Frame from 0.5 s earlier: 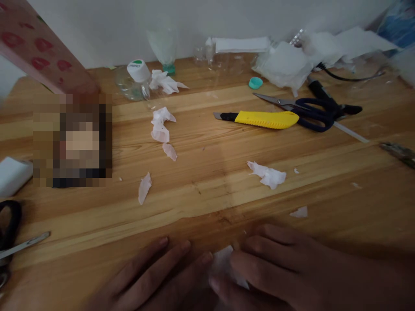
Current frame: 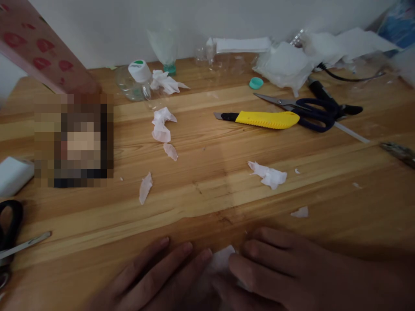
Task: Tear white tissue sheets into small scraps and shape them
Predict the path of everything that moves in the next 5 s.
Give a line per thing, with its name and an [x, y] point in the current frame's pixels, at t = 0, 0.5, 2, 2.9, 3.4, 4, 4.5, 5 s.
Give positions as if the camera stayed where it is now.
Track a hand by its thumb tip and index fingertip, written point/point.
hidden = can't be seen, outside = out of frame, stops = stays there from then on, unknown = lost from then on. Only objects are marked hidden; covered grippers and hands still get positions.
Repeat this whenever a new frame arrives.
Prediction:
white tissue sheet with torn center: [217, 272] [210, 280] [210, 286] [212, 298] [217, 301] [218, 306] stops
right hand: [253, 308]/[217, 289] [251, 306]/[217, 282] outside/[213, 294] outside/[215, 281] outside/[220, 293] outside/[225, 300] outside/[229, 302] outside/[221, 300]

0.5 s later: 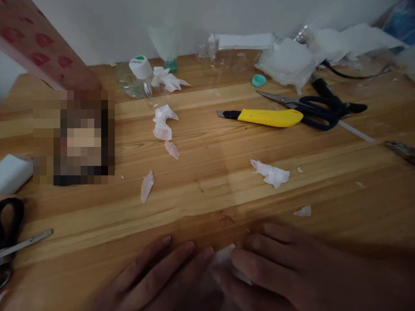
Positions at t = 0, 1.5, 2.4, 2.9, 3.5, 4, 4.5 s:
white tissue sheet with torn center: [213, 278] [212, 284] [215, 297] [219, 299] [221, 304] stops
right hand: [254, 305]/[219, 280] outside/[216, 292] outside/[218, 280] outside/[222, 291] outside/[228, 298] outside/[231, 300] outside/[224, 298]

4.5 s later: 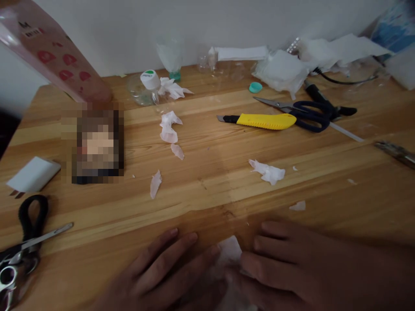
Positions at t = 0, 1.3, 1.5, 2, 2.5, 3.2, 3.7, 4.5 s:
left hand: [199, 310]/[225, 288] [195, 302]/[223, 287] [195, 298]/[223, 286] [198, 302]/[220, 283] [196, 296]/[222, 282] [197, 305]/[220, 282] [198, 306]/[220, 282] [197, 301]/[220, 282]
right hand: [260, 307]/[226, 282] [266, 308]/[240, 280] [262, 305]/[235, 273] [249, 291]/[226, 258] [248, 283]/[229, 262] [251, 276]/[229, 261] [254, 279]/[229, 260] [249, 282]/[228, 263]

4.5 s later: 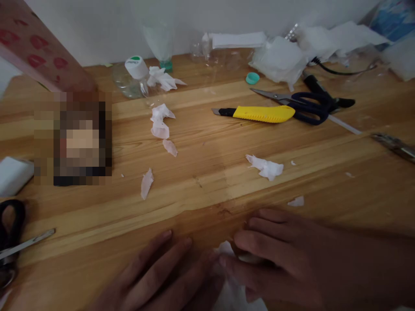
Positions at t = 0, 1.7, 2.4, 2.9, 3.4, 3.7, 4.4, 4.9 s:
white tissue sheet with torn center: [230, 295] [231, 301] [226, 299] outside outside outside outside outside
right hand: [248, 284]/[225, 264] [257, 286]/[227, 273] [255, 288]/[252, 293] [238, 297]/[228, 281] [233, 298]/[226, 285] [228, 299]/[223, 284] [227, 292]/[222, 287] [229, 291]/[225, 290]

